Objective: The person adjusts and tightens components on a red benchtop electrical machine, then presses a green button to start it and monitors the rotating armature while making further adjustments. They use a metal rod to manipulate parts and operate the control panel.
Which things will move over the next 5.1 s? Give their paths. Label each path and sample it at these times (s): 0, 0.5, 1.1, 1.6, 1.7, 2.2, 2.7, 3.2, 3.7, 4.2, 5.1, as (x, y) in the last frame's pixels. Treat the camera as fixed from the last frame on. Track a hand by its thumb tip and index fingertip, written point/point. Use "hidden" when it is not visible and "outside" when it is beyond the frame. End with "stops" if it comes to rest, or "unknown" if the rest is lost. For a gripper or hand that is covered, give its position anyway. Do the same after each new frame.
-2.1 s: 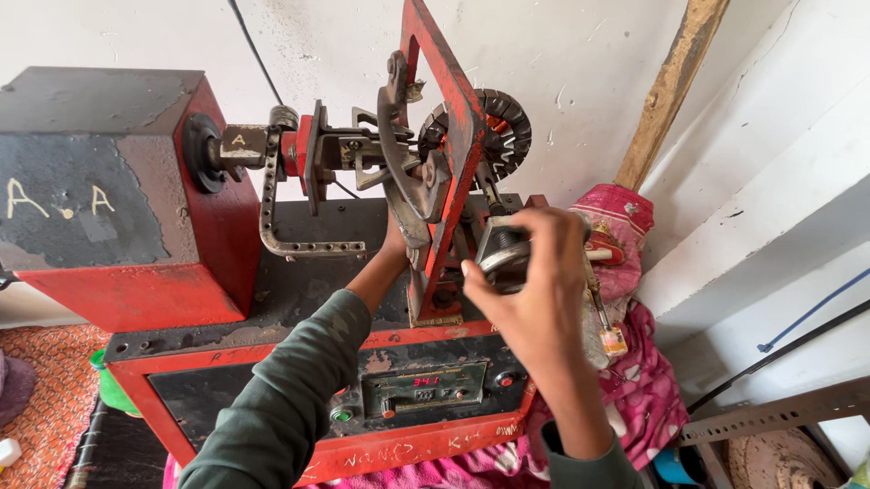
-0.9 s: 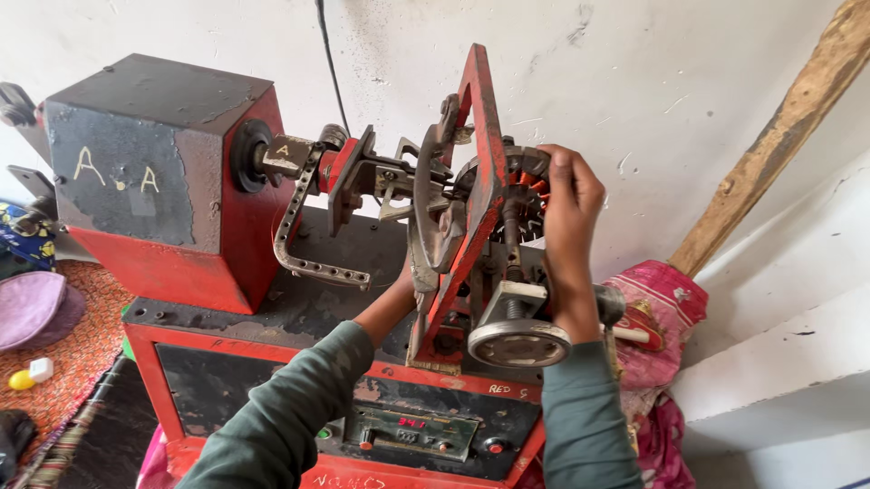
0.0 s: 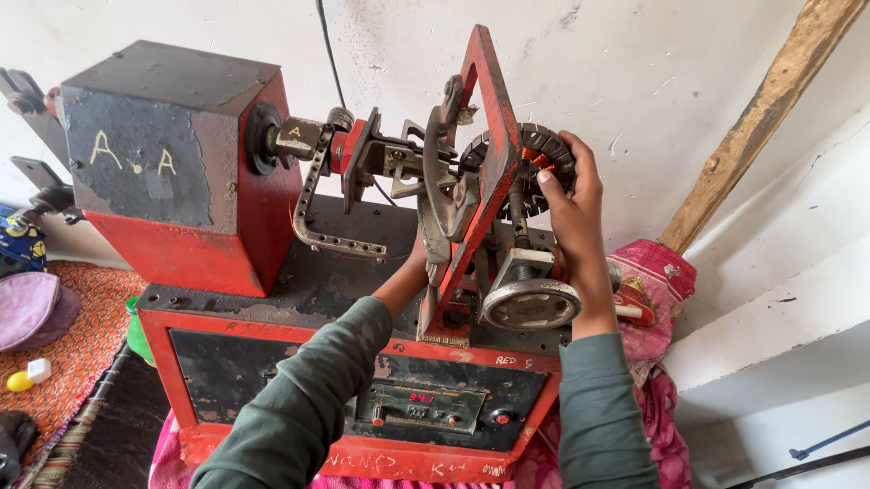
metal rod with amber handle: (615, 362) (615, 362) (615, 362) (615, 362) (615, 362) (615, 362) (615, 362) (618, 351) (618, 348) (692, 309) (678, 249)
left hand: (471, 206)/(480, 191) (485, 202)/(496, 183) (477, 203)/(486, 185) (476, 206)/(480, 182) (473, 207)/(481, 184) (466, 209)/(479, 192) (462, 210)/(470, 184) (457, 208)/(464, 192) (470, 214)/(476, 189) (463, 233)/(448, 208) (427, 225)/(420, 201)
right hand: (541, 172)/(558, 135) (546, 158)/(561, 135) (518, 159)/(561, 128) (491, 176)/(545, 116) (500, 173)/(544, 120) (505, 180)/(539, 127) (492, 172)/(535, 133) (502, 185)/(543, 130) (599, 384)/(625, 380) (715, 301)/(741, 310) (719, 216)/(722, 216)

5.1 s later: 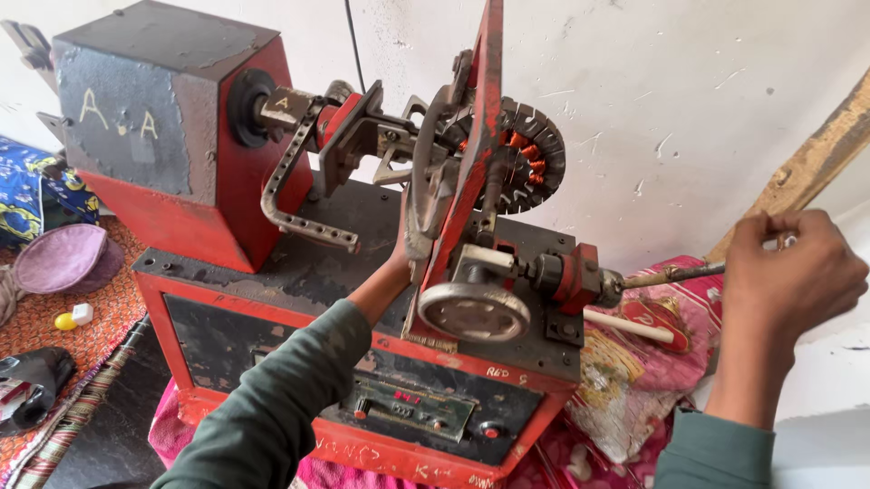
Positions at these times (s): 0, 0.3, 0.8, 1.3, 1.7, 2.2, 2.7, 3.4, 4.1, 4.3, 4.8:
metal rod with amber handle: (707, 270) (714, 313) (715, 280) (709, 294) (710, 335) (716, 271) (718, 314) (707, 361) (682, 361) (679, 365) (674, 371)
left hand: (438, 210)/(436, 185) (436, 203)/(444, 191) (434, 203)/(442, 187) (413, 193)/(449, 192) (444, 212)/(455, 203) (447, 213)/(458, 201) (433, 202)/(464, 205) (405, 187)/(464, 191) (442, 200)/(450, 187) (444, 197)/(456, 192) (437, 207)/(427, 184)
right hand: (768, 239)/(772, 240) (772, 286)/(761, 306) (779, 245)/(767, 262) (778, 245)/(756, 264) (783, 322)/(767, 331) (786, 224)/(773, 241) (786, 290)/(775, 305) (785, 347)/(778, 358) (779, 295)/(765, 312) (749, 199)/(742, 220) (760, 385)/(746, 391)

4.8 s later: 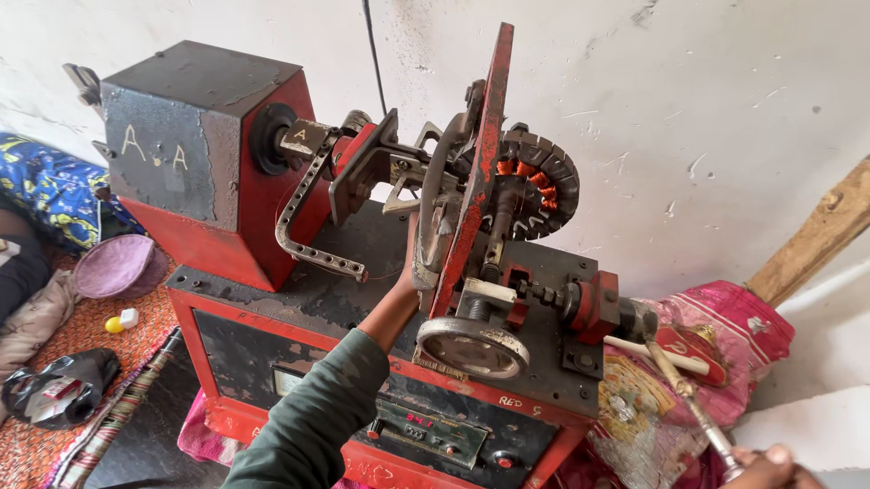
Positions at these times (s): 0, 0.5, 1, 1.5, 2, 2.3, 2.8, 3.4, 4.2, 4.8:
metal rod with amber handle: (700, 413) (739, 307) (744, 392) (740, 298) (732, 275) (736, 271) (713, 256) (704, 252) (684, 242) (682, 246)
left hand: (450, 230)/(441, 206) (444, 207)/(468, 207) (416, 202)/(471, 207) (439, 206)/(474, 201) (451, 216)/(459, 209) (461, 213)/(469, 204) (464, 219)/(473, 211) (450, 217)/(466, 219) (440, 237)/(461, 239) (461, 246)/(462, 232)
right hand: (800, 436)/(785, 441) (812, 246)/(812, 272) (825, 383)/(810, 392) (811, 238)/(807, 254) (780, 188)/(785, 225) (785, 183)/(789, 217) (763, 167)/(773, 187) (756, 174)/(757, 184) (703, 184)/(723, 183) (699, 169)/(716, 180)

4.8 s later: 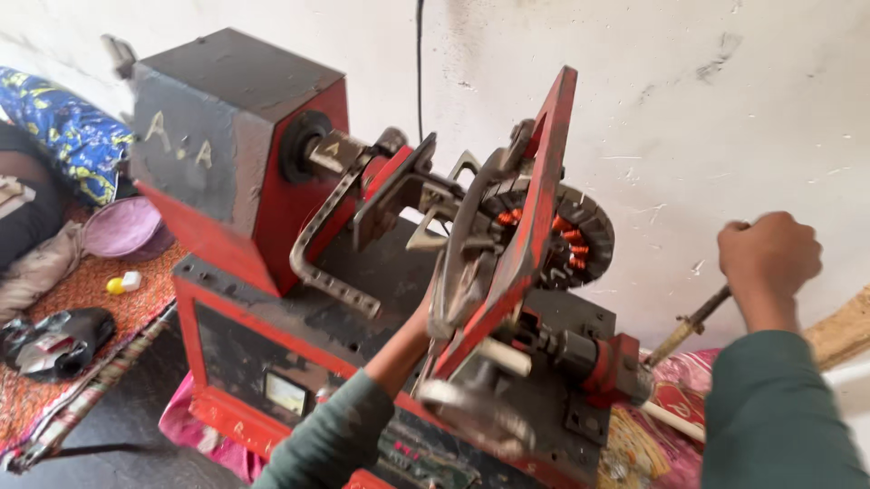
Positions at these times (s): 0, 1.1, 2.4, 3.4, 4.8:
left hand: (477, 268)/(480, 253) (488, 275)/(494, 232) (485, 262)/(498, 231) (492, 248)/(505, 224) (523, 249)/(519, 233)
right hand: (737, 229)/(752, 243) (516, 337)/(506, 307) (477, 306)/(486, 273) (478, 326)/(503, 277) (537, 304)/(554, 282)

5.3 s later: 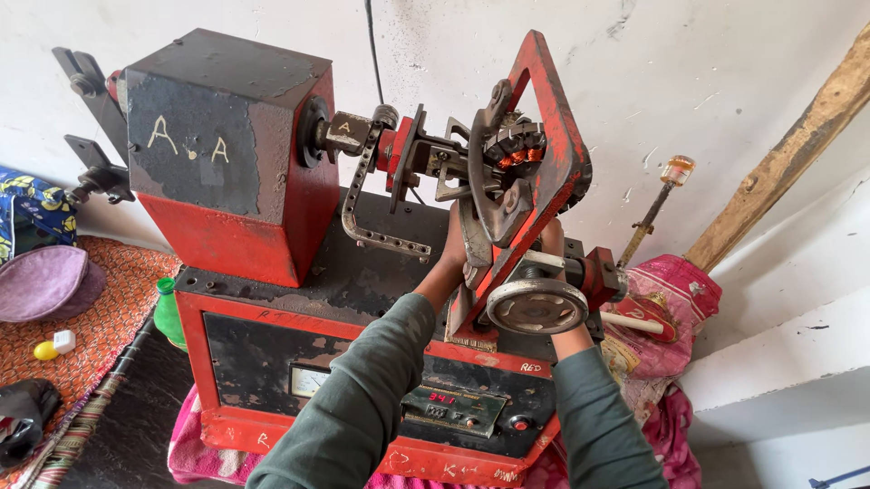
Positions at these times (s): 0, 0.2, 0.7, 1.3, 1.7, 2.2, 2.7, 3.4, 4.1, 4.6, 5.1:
perforated L-shaped metal winding arm: (348, 216) (348, 216) (348, 216) (348, 216) (348, 216) (369, 211) (374, 214) (387, 210) (400, 192) (407, 181) (403, 147)
left hand: (499, 213)/(485, 200) (498, 211)/(490, 205) (498, 208)/(491, 198) (417, 238)/(428, 231) (411, 260)/(392, 274) (453, 278)/(419, 254) (446, 268)/(431, 238) (441, 264)/(439, 226) (446, 181)/(429, 151) (444, 59)/(440, 58) (443, 94)/(432, 79)
right hand: (513, 204)/(511, 205) (524, 206)/(521, 206) (505, 227)/(513, 226) (534, 239)/(539, 224) (554, 238)/(561, 224) (557, 215)/(566, 203) (582, 171)/(592, 158) (582, 180)/(592, 168) (560, 169)/(564, 156) (538, 169)/(542, 155) (542, 171)/(543, 158)

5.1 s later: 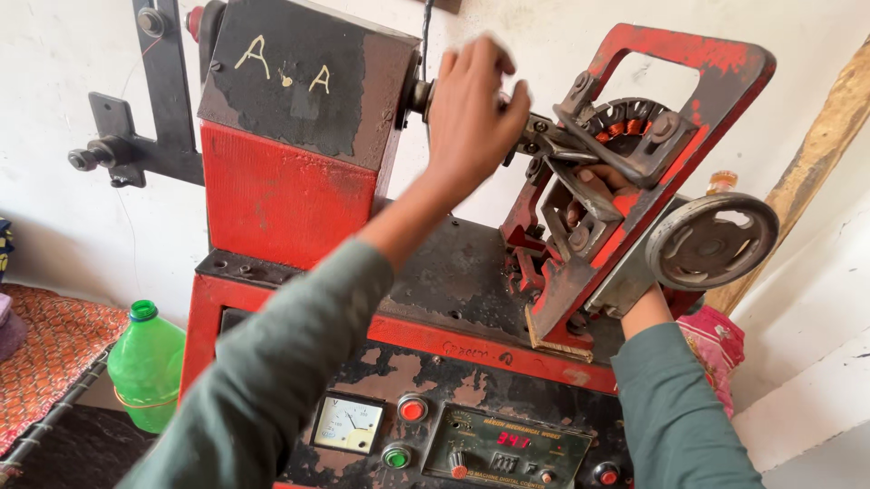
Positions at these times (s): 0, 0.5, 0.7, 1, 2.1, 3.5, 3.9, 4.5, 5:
perforated L-shaped metal winding arm: (456, 143) (478, 63) (482, 51) (506, 42) (451, 200) (443, 198) stops
left hand: (511, 85)/(502, 68) (489, 136)/(487, 125) (485, 145)/(484, 136) (515, 53)/(500, 62) (439, 214)/(478, 196) (560, 254)/(563, 244) (558, 261)/(553, 248) (545, 265)/(547, 257) (540, 274)/(552, 262)
right hand: (586, 183)/(580, 176) (581, 187)/(574, 181) (576, 194)/(568, 188) (571, 203)/(562, 197) (577, 186)/(564, 180) unknown

